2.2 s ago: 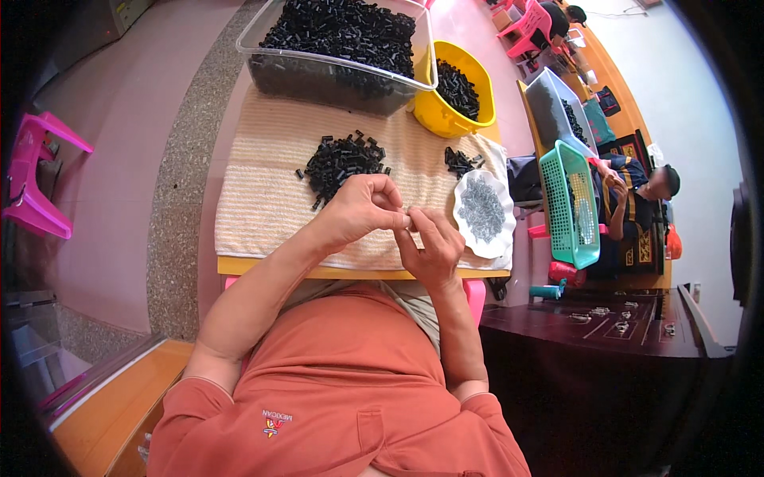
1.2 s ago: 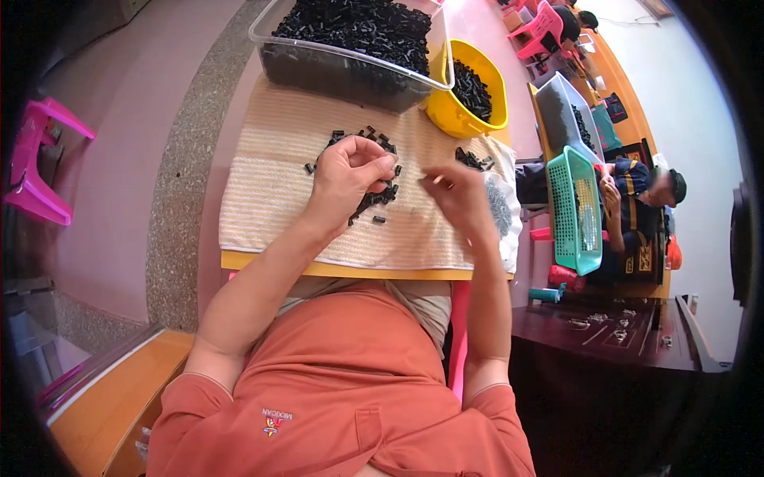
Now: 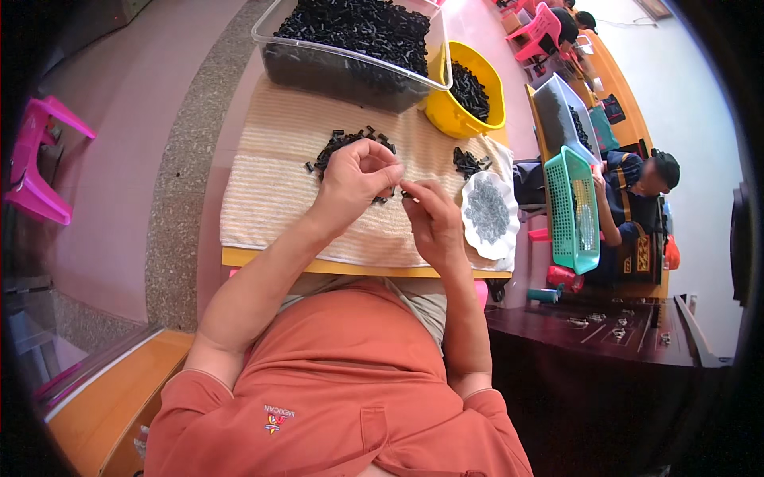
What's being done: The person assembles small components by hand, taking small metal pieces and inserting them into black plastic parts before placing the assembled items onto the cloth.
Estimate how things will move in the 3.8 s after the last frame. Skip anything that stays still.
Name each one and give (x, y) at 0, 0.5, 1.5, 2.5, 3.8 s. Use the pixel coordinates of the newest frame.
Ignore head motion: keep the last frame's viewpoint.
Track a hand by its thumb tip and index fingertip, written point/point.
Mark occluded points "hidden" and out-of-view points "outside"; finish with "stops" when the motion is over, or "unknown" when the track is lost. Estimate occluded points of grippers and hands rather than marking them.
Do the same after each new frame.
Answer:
small black plastic cap: (405, 193) (421, 192) (412, 180) (412, 189) (420, 209)
tiny metal spring: hidden hidden (412, 205) (432, 194) (423, 208)
left hand: (399, 165)/(393, 164) (417, 190)/(416, 187) (402, 173)/(404, 171) (411, 200)/(404, 183) (415, 217)/(411, 194)
right hand: (407, 202)/(404, 184) (419, 200)/(422, 189) (417, 211)/(419, 207) (437, 196)/(430, 195) (427, 210)/(425, 208)

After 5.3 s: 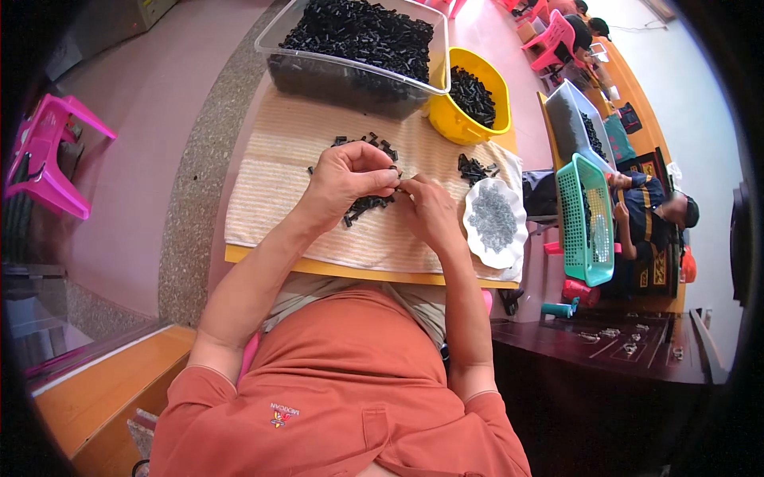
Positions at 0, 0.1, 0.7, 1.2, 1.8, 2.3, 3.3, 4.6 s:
small black plastic cap: (398, 173) (398, 172) (397, 169) (395, 168) (394, 168) (395, 172) (402, 194) (406, 205)
small black plastic tube: hidden hidden hidden hidden (388, 199) (412, 196) (417, 197) (412, 204)
tiny metal spring: hidden hidden hidden hidden hidden (400, 172) (406, 193) hidden
left hand: (391, 174)/(390, 168) (392, 172)/(389, 166) (392, 172)/(391, 166) (394, 174)/(392, 167) (393, 174)/(390, 167) (395, 177)/(391, 172) (400, 199)/(400, 192) (402, 209)/(401, 197)
right hand: (404, 198)/(401, 187) (404, 198)/(401, 188) (397, 207)/(396, 197) (399, 208)/(397, 199) (390, 207)/(393, 198) (412, 202)/(412, 188) (420, 202)/(420, 197) (417, 205)/(413, 199)

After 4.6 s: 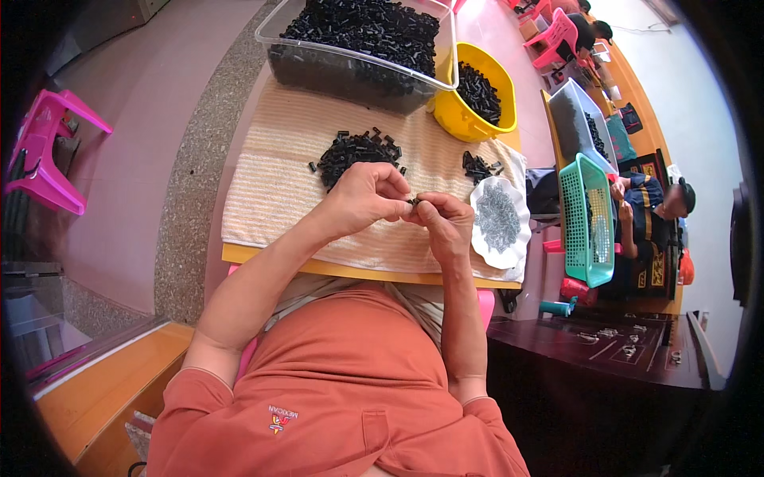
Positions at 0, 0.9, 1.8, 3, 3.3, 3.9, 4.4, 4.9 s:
small black plastic cap: (409, 203) (409, 213) (410, 202) (459, 171) (503, 105) hidden hidden hidden
small black plastic tube: (415, 202) (412, 213) (412, 202) (459, 171) (503, 105) hidden hidden hidden
left hand: (406, 207)/(404, 194) (408, 217)/(406, 198) (405, 206)/(403, 190) (410, 184)/(400, 180) (404, 178)/(395, 178) (380, 149)/(376, 149) stops
right hand: (421, 203)/(416, 197) (417, 214)/(414, 212) (400, 222)/(410, 193) (450, 179)/(461, 158) (494, 108)/(506, 92) (412, 180)/(410, 158) (408, 185)/(410, 175) (409, 187)/(414, 177)

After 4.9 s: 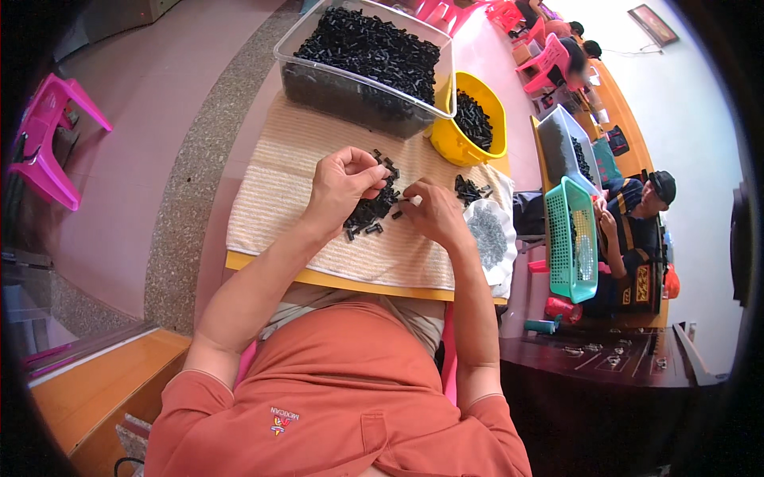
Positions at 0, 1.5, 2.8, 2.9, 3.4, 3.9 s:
small black plastic cap: (402, 199) (412, 214) (417, 222) stops
left hand: (382, 168)/(376, 166) (409, 204)/(405, 199) (415, 219)/(410, 215) (415, 218)/(411, 214) (414, 225)/(411, 216) (413, 220)/(405, 213)
right hand: (405, 207)/(409, 198) (402, 222)/(411, 201) (417, 230)/(421, 217) (415, 231)/(422, 218) (409, 235)/(420, 222) (474, 257)/(479, 247)

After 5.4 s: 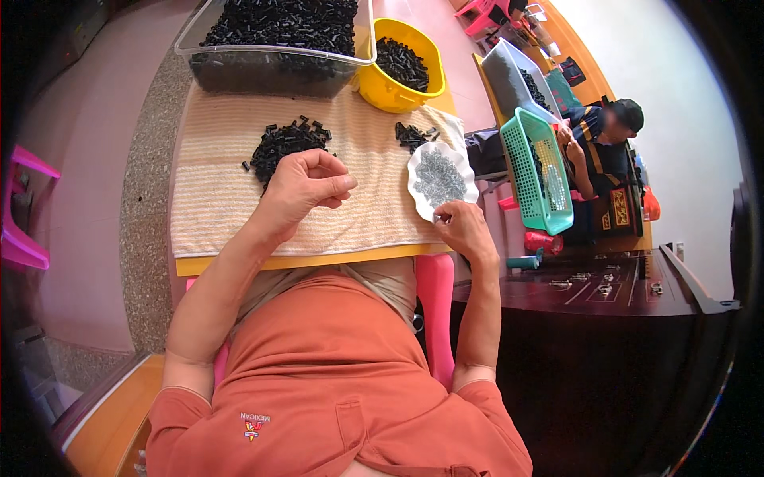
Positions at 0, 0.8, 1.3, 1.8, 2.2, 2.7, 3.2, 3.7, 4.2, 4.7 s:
small black plastic cap: (355, 181) (344, 168) (342, 164) (344, 166) (343, 166) (344, 169) (345, 170) (349, 176) (355, 190) (347, 169)
tiny metal spring: (434, 218) (381, 168) (367, 171) (365, 173) (364, 175) (378, 165) (373, 168) (363, 168) (355, 185) hidden
left hand: (352, 181)/(345, 175) (341, 166)/(335, 164) (340, 162)/(334, 160) (341, 164)/(335, 161) (341, 163)/(335, 161) (342, 166)/(337, 164) (343, 168)/(338, 166) (347, 176)/(343, 171) (351, 189)/(347, 179) (340, 166)/(333, 162)
right hand: (441, 219)/(439, 214) (387, 178)/(383, 169) (380, 180)/(371, 169) (367, 183)/(363, 179) (370, 180)/(368, 172) (380, 167)/(381, 165) (374, 171)/(375, 170) (367, 173)/(365, 167) (361, 190)/(360, 187) (361, 183)/(355, 171)

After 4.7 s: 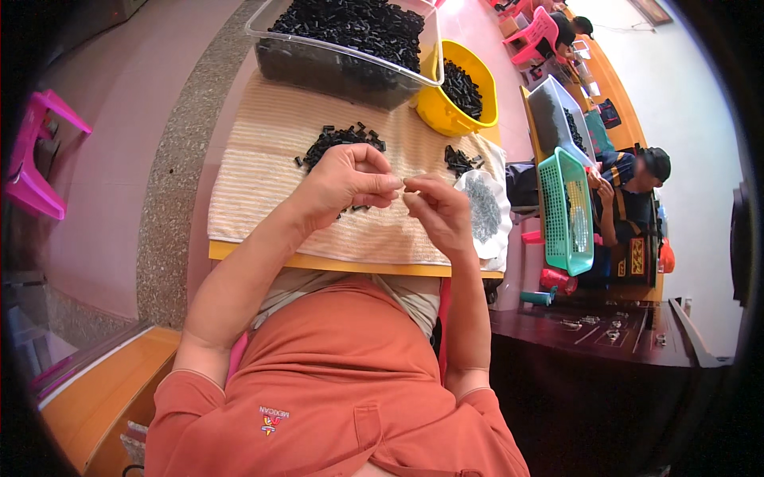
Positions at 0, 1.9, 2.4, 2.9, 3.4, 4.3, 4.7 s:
small black plastic cap: (401, 184) (386, 164) (390, 176) (395, 186) (399, 204) (403, 196) (401, 197)
small black plastic tube: hidden (402, 173) (406, 175) (402, 186) (403, 204) (404, 195) (402, 197)
left hand: (395, 179)/(388, 174) (383, 161)/(374, 159) (391, 178)/(383, 174) (391, 191)/(387, 186) (395, 202)/(391, 186) stops
right hand: (409, 198)/(405, 186) (402, 179)/(402, 172) (409, 183)/(406, 172) (408, 190)/(403, 181) (407, 205)/(405, 198) (391, 211)/(404, 185) (393, 207)/(406, 189)

